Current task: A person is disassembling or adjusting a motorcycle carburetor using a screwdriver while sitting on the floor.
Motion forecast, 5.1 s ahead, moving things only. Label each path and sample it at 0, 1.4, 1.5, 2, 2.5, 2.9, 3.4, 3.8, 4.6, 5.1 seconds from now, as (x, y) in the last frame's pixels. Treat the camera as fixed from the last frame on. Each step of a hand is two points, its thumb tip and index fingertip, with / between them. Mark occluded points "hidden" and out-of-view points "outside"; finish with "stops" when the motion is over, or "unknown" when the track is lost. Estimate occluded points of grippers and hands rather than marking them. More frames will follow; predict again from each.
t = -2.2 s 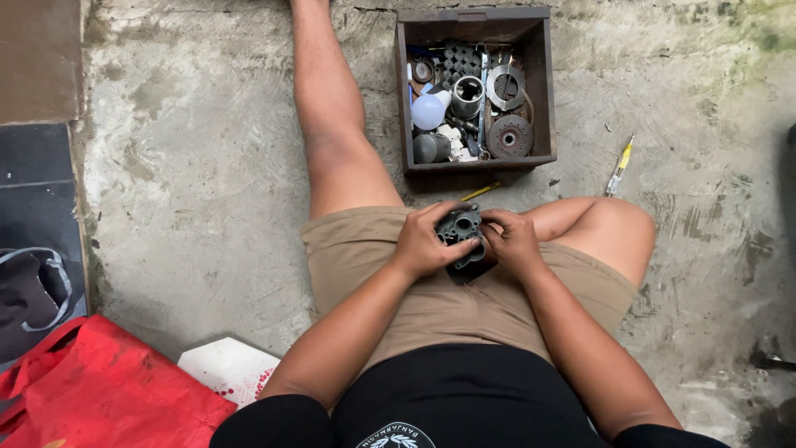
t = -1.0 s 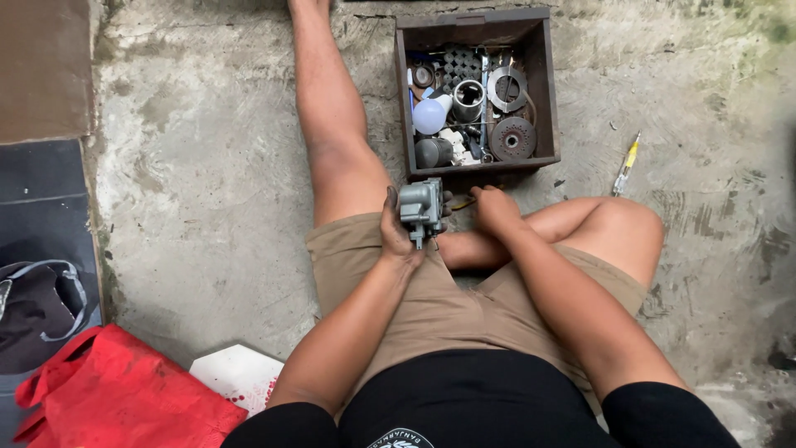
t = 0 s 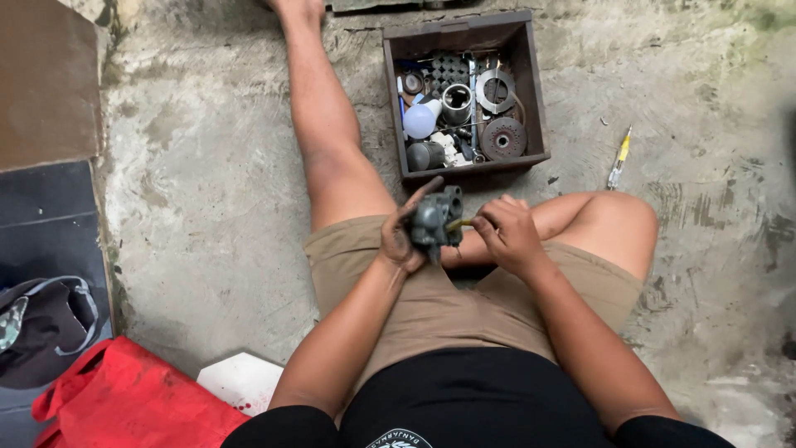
yellow-handled small brush: (479, 221) (473, 236) (491, 207) (490, 219) (486, 215) (488, 208) (493, 200) (493, 215) (487, 222) (483, 216)
left hand: (413, 206)/(435, 176) (419, 216)/(441, 200) (418, 215)/(440, 200) (411, 215)/(436, 199) (415, 205)/(438, 197) (417, 211)/(441, 197) (421, 206)/(451, 188) (449, 242)/(449, 196) (463, 236)/(440, 199) (463, 232)/(439, 195)
right hand: (477, 214)/(480, 223) (463, 235)/(483, 238) (479, 217)/(496, 222) (476, 224)/(494, 226) (471, 218)/(491, 220) (477, 211)/(494, 215) (475, 204)/(497, 210) (484, 213)/(499, 224) (477, 219)/(492, 232) (471, 213)/(485, 226)

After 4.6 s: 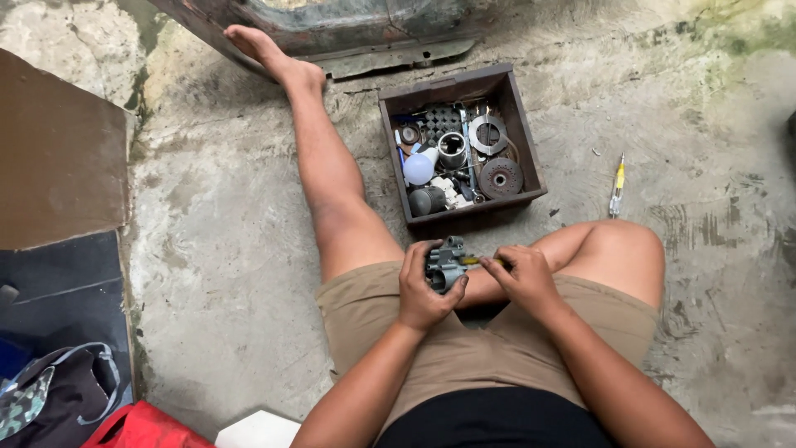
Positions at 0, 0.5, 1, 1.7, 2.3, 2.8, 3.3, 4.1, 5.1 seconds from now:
yellow-handled small brush: (490, 261) (486, 255) (479, 257) (497, 245) (491, 245) (501, 239) (483, 249) (485, 258) (475, 253)
left hand: (468, 277)/(443, 242) (467, 273)/(441, 239) (462, 275)/(434, 241) (470, 283)/(440, 244) (472, 278)/(438, 239) (472, 275)/(437, 234) (472, 278)/(427, 226) stops
right hand: (481, 258)/(498, 270) (475, 253)/(490, 265) (469, 254)/(484, 263) (482, 246)/(496, 255) (478, 246)/(491, 250) (484, 245)/(501, 250) (463, 258)/(482, 253) (471, 263)/(501, 269) (462, 258)/(485, 264)

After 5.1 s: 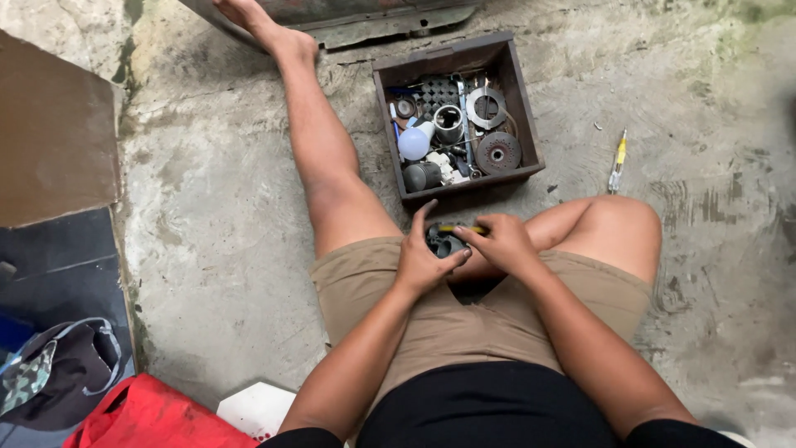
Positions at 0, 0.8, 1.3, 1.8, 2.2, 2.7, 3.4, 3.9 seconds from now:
grey metal carburetor: (443, 240) (423, 240) (427, 240) (431, 243) (429, 238) (431, 243) (431, 239) (418, 240)
yellow-handled small brush: (475, 230) (471, 234) (474, 230) (485, 215) (480, 225) (495, 227) (489, 257) (537, 219)
left hand: (465, 254)/(431, 202) (398, 223)/(418, 202) (400, 222)/(422, 202) (410, 224)/(433, 205) (412, 223)/(427, 205) (441, 236)/(442, 217) (434, 247)/(439, 215) (392, 228)/(419, 204)
right hand: (461, 235)/(485, 242) (462, 229)/(471, 234) (456, 235)/(474, 236) (466, 226)/(482, 223) (470, 226)/(492, 231) (469, 232)/(492, 231) (476, 244)/(484, 268) (545, 199)/(528, 209)

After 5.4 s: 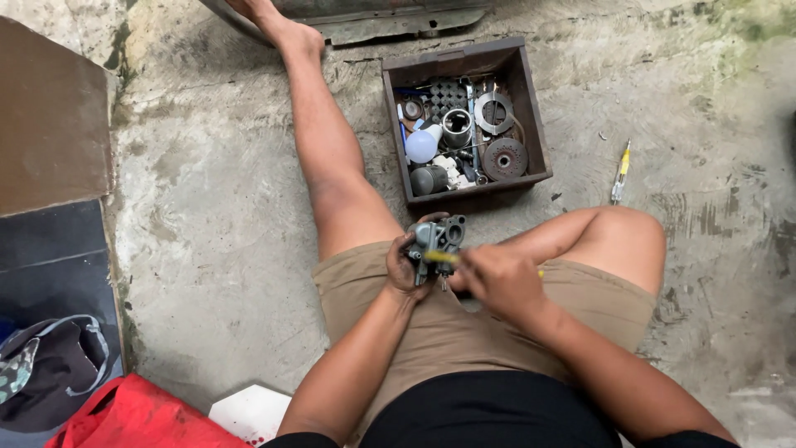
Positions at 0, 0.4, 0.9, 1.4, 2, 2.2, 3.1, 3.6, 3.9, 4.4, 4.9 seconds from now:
yellow-handled small brush: (471, 264) (481, 254) (471, 260) (477, 249) (475, 262) (479, 257) (487, 245) (480, 244) (474, 242) (480, 250) (474, 254)

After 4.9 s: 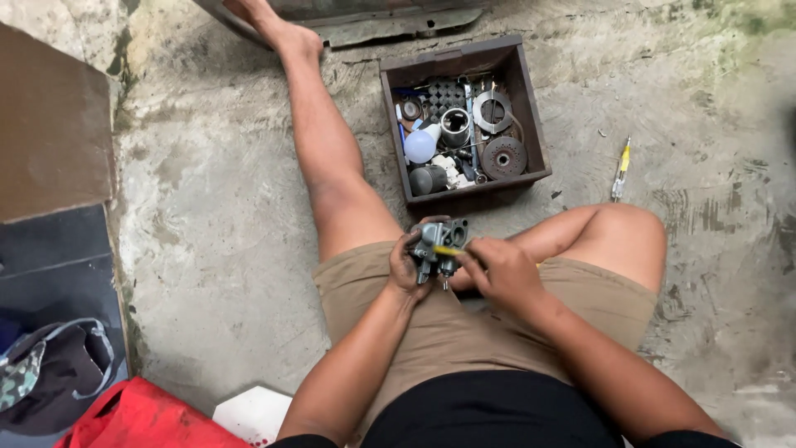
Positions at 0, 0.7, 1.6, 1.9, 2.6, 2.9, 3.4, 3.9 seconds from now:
yellow-handled small brush: (474, 256) (490, 229) (480, 252) (477, 254) (489, 230) (493, 229) (478, 247) (480, 239)
left hand: (414, 232)/(443, 213) (403, 227)/(438, 213) (406, 228)/(439, 211) (405, 225)/(437, 210) (404, 225)/(435, 211) (407, 227)/(437, 212) (405, 226)/(435, 211) (408, 215)/(436, 202)
right hand: (467, 249)/(476, 252) (476, 234)/(482, 232) (474, 248)/(480, 246) (471, 251)/(478, 247) (473, 238)/(481, 237) (478, 238)/(485, 236) (466, 252)/(472, 248) (469, 241)/(478, 237)

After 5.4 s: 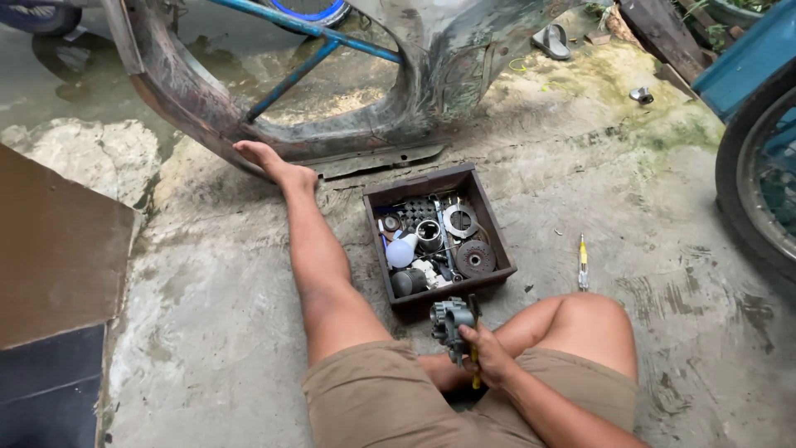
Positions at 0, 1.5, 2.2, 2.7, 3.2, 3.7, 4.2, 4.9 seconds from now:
grey metal carburetor: (451, 326) (456, 319) (421, 333) stops
yellow-handled small brush: (475, 347) (477, 331) (451, 328) (461, 316) (446, 344) (452, 341) (467, 312) (450, 340)
left hand: (236, 148)/(241, 150) (235, 144)/(237, 144) (239, 164)/(238, 161) stops
right hand: (463, 329)/(459, 328) (461, 329)/(462, 321) (441, 329)/(448, 331) (446, 321)/(456, 323) (432, 344)/(445, 343) (441, 335)/(455, 339) (451, 316)/(462, 319) (439, 335)/(450, 335)

